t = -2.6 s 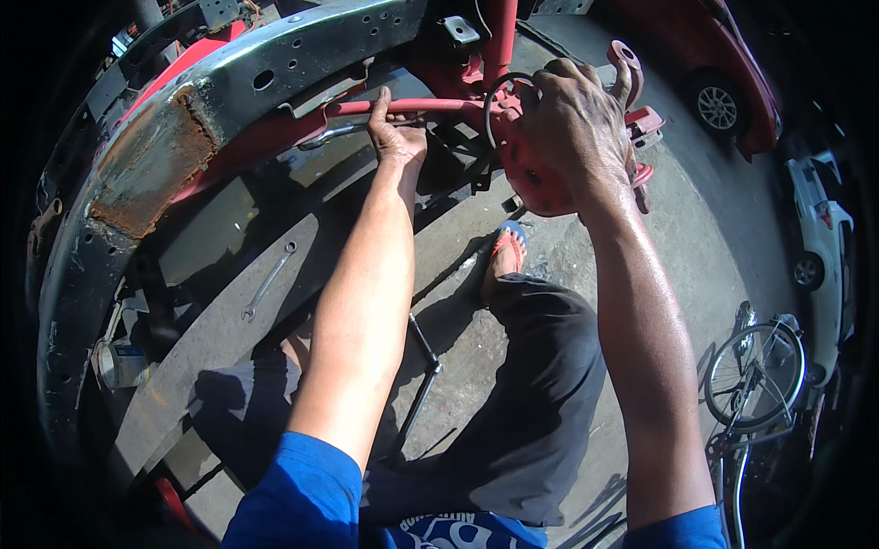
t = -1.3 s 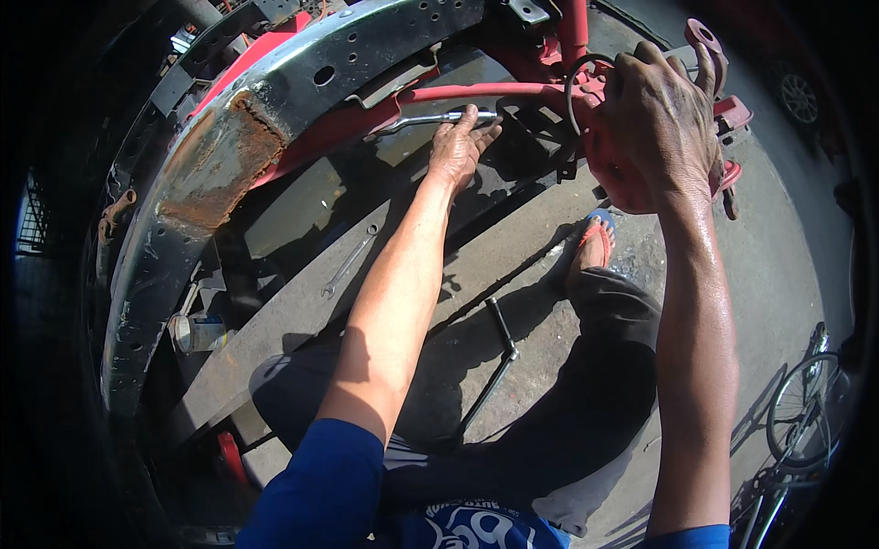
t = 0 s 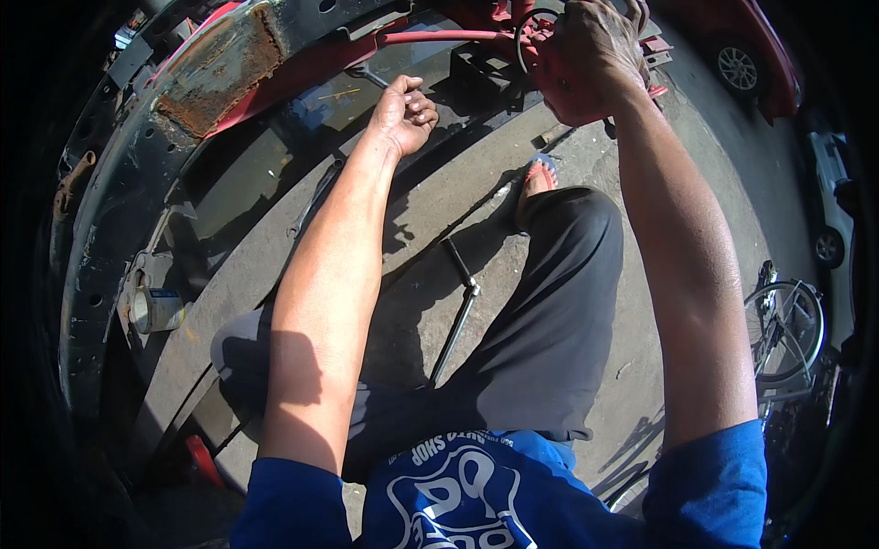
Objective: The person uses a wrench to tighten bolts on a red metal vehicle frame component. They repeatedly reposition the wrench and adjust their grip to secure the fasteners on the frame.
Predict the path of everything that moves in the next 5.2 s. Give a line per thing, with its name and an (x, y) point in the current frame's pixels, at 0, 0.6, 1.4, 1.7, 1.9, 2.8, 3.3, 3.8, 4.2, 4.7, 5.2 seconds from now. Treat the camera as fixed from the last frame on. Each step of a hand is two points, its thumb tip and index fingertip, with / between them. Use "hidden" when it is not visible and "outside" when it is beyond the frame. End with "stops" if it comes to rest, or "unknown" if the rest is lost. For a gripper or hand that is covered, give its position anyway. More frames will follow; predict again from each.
chrome ratchet wrench with socket: (386, 85) (400, 59) (399, 64) (398, 66) (403, 66) (381, 63) (396, 67) (403, 66) (391, 87) (384, 58) (393, 63)
left hand: (424, 76)/(407, 96) (427, 48)/(430, 48) (420, 47)/(421, 54) (419, 48)/(422, 59) (428, 46)/(427, 59) (407, 44)/(408, 40) (412, 51)/(417, 57) (427, 45)/(427, 57) (417, 76)/(408, 89) (411, 53)/(407, 44) (417, 47)/(419, 39)

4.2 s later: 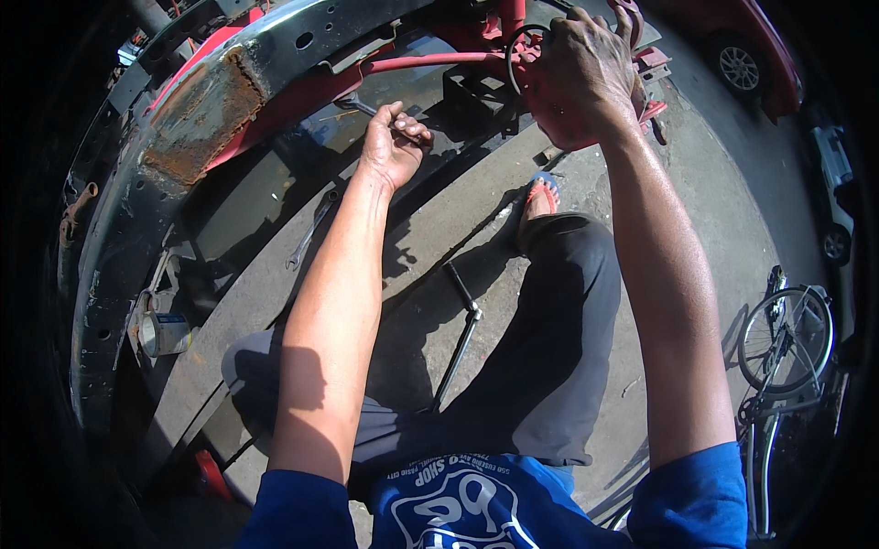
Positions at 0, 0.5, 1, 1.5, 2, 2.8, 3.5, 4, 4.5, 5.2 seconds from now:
chrome ratchet wrench with socket: (380, 118) (377, 83) (385, 89) (390, 87) (384, 115) (380, 83) (391, 88) (393, 89) (383, 116) (394, 105)
left hand: (406, 104)/(397, 119) (403, 77)/(400, 67) (408, 71)/(410, 62) (411, 59)/(411, 73) (401, 101)/(401, 119) (401, 68)/(406, 65) (408, 68)/(417, 74) (398, 53)/(414, 79) (394, 102)/(404, 118) (355, 99)/(372, 96)
right hand: (560, 38)/(568, 41) (552, 43)/(559, 45) (552, 42)/(559, 42) (556, 40)/(563, 40) (564, 41)/(569, 45) (558, 46)/(555, 37) (559, 55)/(557, 45) (555, 45)/(558, 42) (546, 32)/(550, 29) (425, 115)/(433, 116)

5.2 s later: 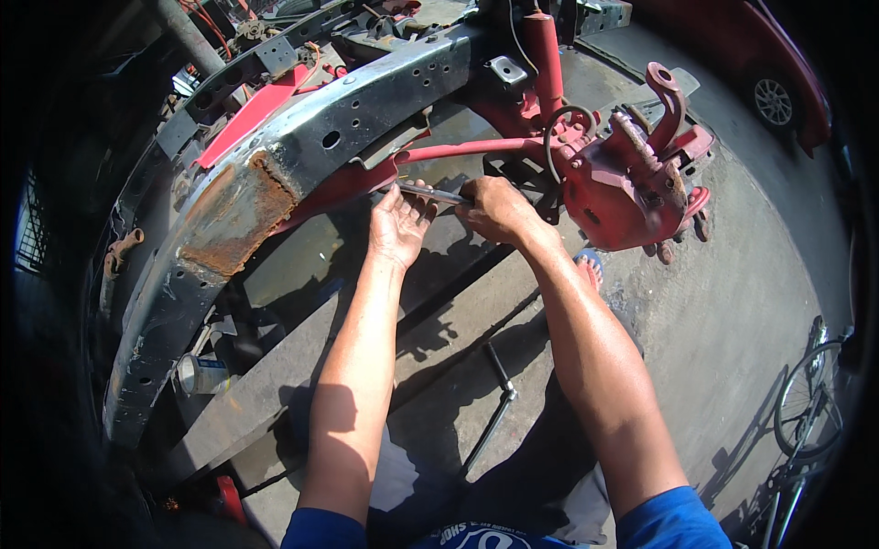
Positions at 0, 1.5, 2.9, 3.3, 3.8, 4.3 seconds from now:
chrome ratchet wrench with socket: (433, 194) (439, 194) (431, 170) (439, 167) (446, 183) (443, 177)
left hand: (395, 185)/(412, 181) (397, 192)/(409, 186) (391, 186)/(401, 172) (394, 181)/(410, 163) (399, 175)/(418, 163) (385, 187)/(399, 174)
right hand: (463, 206)/(472, 206) (456, 212)/(476, 206) (455, 173)/(472, 163) (444, 178)/(484, 167) (449, 198)/(486, 196) (495, 169)/(490, 165)

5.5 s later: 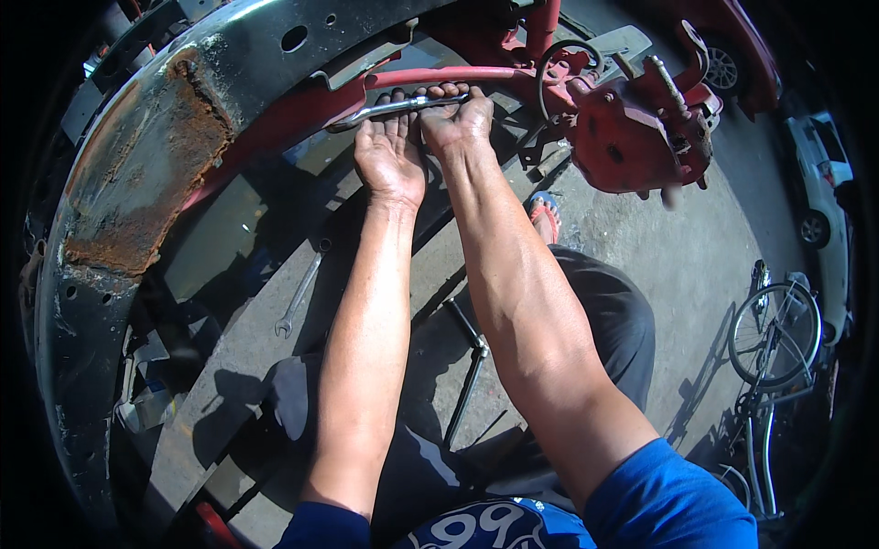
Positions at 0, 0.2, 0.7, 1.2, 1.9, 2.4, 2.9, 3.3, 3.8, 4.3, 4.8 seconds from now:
chrome ratchet wrench with socket: (401, 106) (402, 104) (399, 109) (399, 132) (385, 114) (369, 96) (381, 99) (385, 99) (397, 92) (379, 101) (371, 105)
left hand: (360, 116)/(385, 93) (403, 99)/(416, 91) (383, 90)/(408, 94) (392, 111)/(404, 121) (331, 114)/(344, 109) (349, 109)/(357, 95) (349, 118)/(360, 111) (233, 314)/(228, 313) (230, 323)/(227, 326) (387, 149)/(382, 141) (419, 91)/(414, 87)
right hand: (469, 86)/(464, 89) (470, 86)/(464, 89) (478, 90)/(467, 101) (475, 118)/(464, 146) (431, 98)/(418, 104) (433, 63)/(415, 54) (455, 63)/(432, 52) (458, 67)/(442, 56) (463, 64)/(446, 59) (439, 93)/(432, 88) (426, 103)/(424, 96)

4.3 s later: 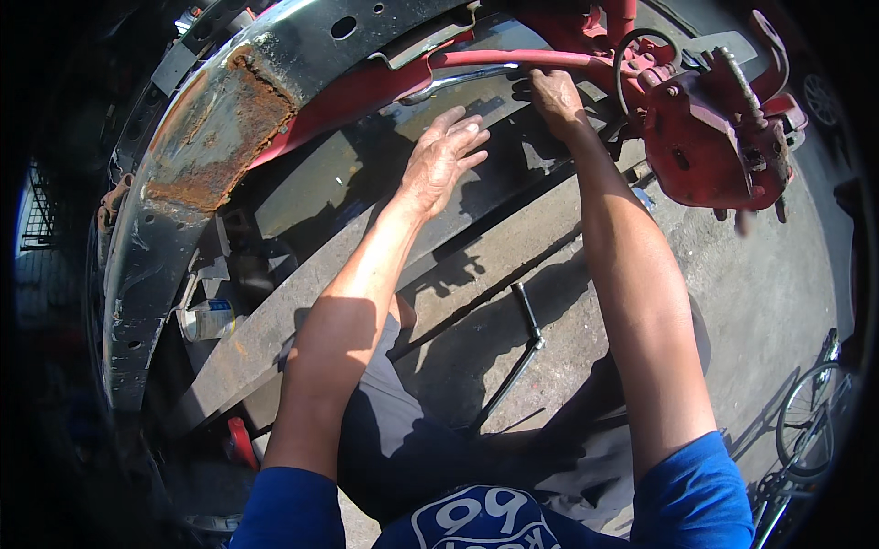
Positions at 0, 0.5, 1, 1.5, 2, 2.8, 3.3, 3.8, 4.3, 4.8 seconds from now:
chrome ratchet wrench with socket: (464, 78) (454, 82) (461, 79) (463, 79) (467, 74) (470, 75) (464, 76) (464, 74) (476, 81) (472, 101)
left hand: (459, 126)/(461, 118) (498, 72)/(494, 68) (490, 65)/(492, 58) (460, 38)/(477, 39) (422, 70)/(469, 44) (437, 76)/(481, 41) (432, 76)/(465, 42) (433, 70)/(472, 31) (452, 68)/(499, 75) (487, 79)/(498, 102)
right hand: (524, 76)/(519, 71) (513, 84)/(511, 77) (525, 108)/(534, 101) (705, 67)/(722, 52) (695, 72)/(715, 54) (731, 60)/(738, 50) (745, 63)/(750, 54) (724, 72)/(751, 46) stops

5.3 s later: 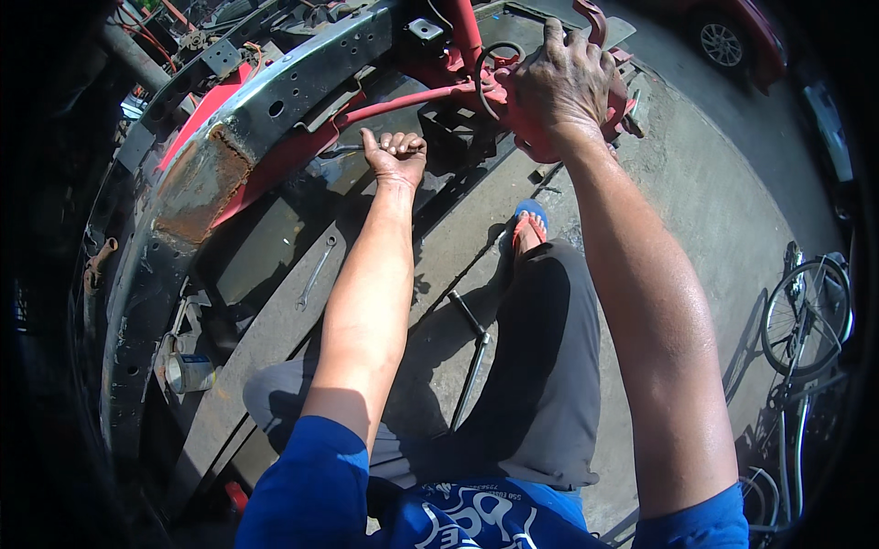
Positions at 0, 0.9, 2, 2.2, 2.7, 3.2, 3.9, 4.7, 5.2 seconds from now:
chrome ratchet wrench with socket: (371, 148) (365, 152) (354, 158) (364, 156) (368, 190) (422, 406) (427, 389) (410, 396) (410, 396)
long dark breaker bar with socket extension: (471, 376) (471, 376) (471, 376) (471, 376) (471, 376) (472, 379) (473, 379) (453, 382) (396, 357)
left hand: (357, 130)/(386, 148) (399, 126)/(404, 144) (342, 143)/(365, 138) (336, 145)/(348, 142) (342, 186)/(335, 189) (419, 386)/(414, 374) (438, 365)/(431, 361) (481, 390)/(479, 371) (403, 356)/(390, 355)
right hand: (519, 60)/(555, 23) (553, 55)/(572, 25) (399, 105)/(404, 81) (389, 163)/(400, 158) (411, 182)/(423, 180) (479, 335)/(488, 328) (480, 333)/(487, 326) (445, 350)/(449, 333) (426, 247)/(410, 177)

